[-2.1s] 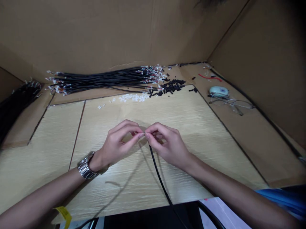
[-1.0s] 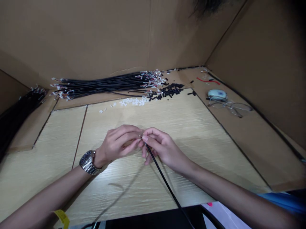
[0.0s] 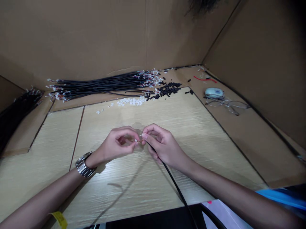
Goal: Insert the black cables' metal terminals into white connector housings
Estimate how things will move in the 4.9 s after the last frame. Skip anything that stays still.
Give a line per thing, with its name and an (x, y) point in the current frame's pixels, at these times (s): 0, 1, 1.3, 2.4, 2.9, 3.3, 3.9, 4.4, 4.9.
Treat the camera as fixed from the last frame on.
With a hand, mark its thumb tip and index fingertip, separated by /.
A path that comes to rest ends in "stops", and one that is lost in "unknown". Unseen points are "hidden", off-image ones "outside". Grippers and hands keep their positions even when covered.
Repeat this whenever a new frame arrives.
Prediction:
black cable: (177, 186) (186, 190) (188, 191) (183, 188) (179, 188) (176, 188) stops
left hand: (138, 145)/(140, 142) (139, 137)/(140, 143) (138, 138)/(139, 145) (140, 142)/(140, 151) (138, 139)/(139, 145) (137, 137)/(138, 144) (139, 137)/(139, 143) stops
right hand: (142, 134)/(144, 136) (145, 138)/(140, 140) (147, 142)/(140, 142) (150, 145)/(143, 149) (144, 144)/(139, 145) (142, 143)/(140, 143) (144, 142)/(141, 143) (144, 141)/(142, 143) (146, 143)/(144, 145)

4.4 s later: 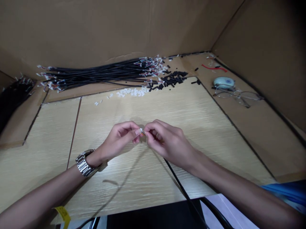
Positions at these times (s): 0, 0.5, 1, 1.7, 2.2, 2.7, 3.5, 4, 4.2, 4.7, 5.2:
black cable: (181, 186) (183, 187) (186, 189) (184, 192) (180, 190) (181, 193) (171, 185) stops
left hand: (142, 130)/(141, 136) (143, 131)/(141, 137) (142, 131)/(141, 138) (144, 132)/(142, 140) (142, 130)/(141, 136) (144, 135)/(141, 146) (139, 129)/(136, 140) (140, 129)/(140, 133) (141, 128)/(140, 131) (142, 129)/(142, 128) (142, 129)/(139, 126)
right hand: (148, 134)/(145, 136) (149, 136)/(147, 138) (148, 137)/(147, 140) (149, 137)/(145, 136) (147, 135)/(145, 135) (148, 137)/(151, 143) (140, 134)/(140, 130) (140, 132)/(144, 133) (141, 130)/(145, 129) (139, 133)/(143, 134) (139, 134)/(143, 136)

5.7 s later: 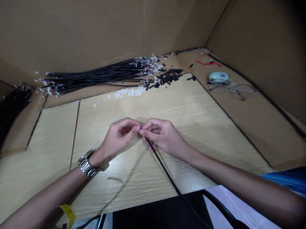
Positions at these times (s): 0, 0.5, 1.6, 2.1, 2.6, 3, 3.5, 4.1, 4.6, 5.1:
black cable: (171, 179) (171, 181) (171, 179) (174, 180) (176, 180) (176, 181) (176, 180) (178, 183) (176, 185) (170, 185)
left hand: (141, 128)/(141, 128) (140, 129)/(141, 129) (139, 129)/(140, 128) (139, 127)/(140, 127) (142, 133)/(144, 130) (139, 129)/(139, 126) (138, 130)/(140, 127) (140, 129)/(144, 134) (140, 128)/(141, 136) (139, 127)/(141, 134)
right hand: (138, 132)/(143, 134) (137, 132)/(142, 135) (140, 129)/(142, 130) (140, 126)/(144, 128) (142, 122)/(145, 125) (142, 127)/(146, 128) (140, 125)/(143, 129) (145, 126)/(145, 127) (145, 130)/(143, 130) (146, 131)/(142, 131)

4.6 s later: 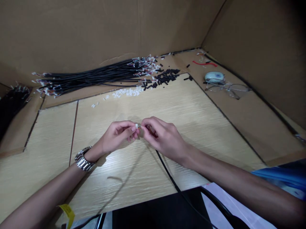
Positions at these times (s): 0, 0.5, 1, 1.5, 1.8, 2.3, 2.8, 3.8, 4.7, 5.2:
black cable: (174, 182) (168, 182) (161, 181) (158, 179) (157, 181) (162, 182) (163, 179) (176, 182) (177, 185) (173, 180)
left hand: (138, 127)/(139, 135) (137, 127)/(139, 133) (136, 127)/(137, 134) (135, 128)/(137, 134) (135, 128)/(138, 134) (133, 126)/(133, 123) (133, 132)/(136, 129) (131, 129)/(134, 129) (136, 129)/(136, 129) (131, 130)/(137, 130)
right hand: (143, 130)/(141, 130) (143, 130)/(140, 130) (144, 136)/(137, 134) (145, 135)/(137, 134) (143, 138)/(133, 136) (143, 131)/(136, 129) (141, 131)/(138, 131) (137, 127)/(140, 128) (139, 128)/(139, 130) (137, 127)/(140, 133)

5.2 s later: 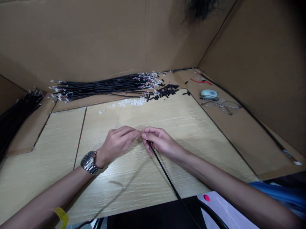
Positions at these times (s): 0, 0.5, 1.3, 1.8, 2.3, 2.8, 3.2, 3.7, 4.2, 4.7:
black cable: (172, 184) (173, 185) (172, 184) (171, 184) (173, 186) (175, 188) (173, 189) (165, 181) stops
left hand: (135, 137)/(141, 137) (142, 135)/(141, 142) (141, 138)/(140, 145) (141, 139)/(138, 145) (139, 139)/(138, 145) (140, 139)/(137, 145) (141, 140)/(139, 147) (138, 134)/(137, 140) stops
right hand: (141, 134)/(143, 140) (142, 134)/(144, 138) (146, 137)/(144, 140) (146, 138)/(144, 141) (145, 139)/(143, 140) (146, 142)/(142, 140) (146, 142)/(141, 140) (141, 135)/(141, 135) (143, 134)/(144, 133) (140, 134)/(143, 137)

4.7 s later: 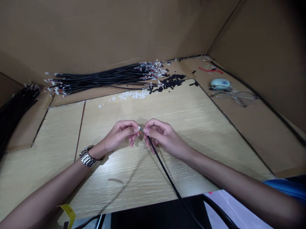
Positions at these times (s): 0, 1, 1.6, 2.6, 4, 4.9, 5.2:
black cable: (172, 181) (170, 182) (173, 183) (174, 186) (174, 188) stops
white connector housing: (139, 128) (142, 128) (141, 126) (140, 132) (139, 134) (141, 134) (141, 136)
left hand: (140, 129)/(139, 134) (141, 130)/(142, 128) (142, 132)/(143, 132) (141, 133)/(138, 144) (141, 132)/(133, 147) (142, 134)/(133, 149) (144, 137)/(135, 151)
right hand: (142, 129)/(146, 132) (144, 127)/(146, 131) (146, 129)/(147, 131) (147, 135)/(147, 135) (147, 135)/(144, 136) (148, 136)/(144, 137) (147, 137)/(143, 139)

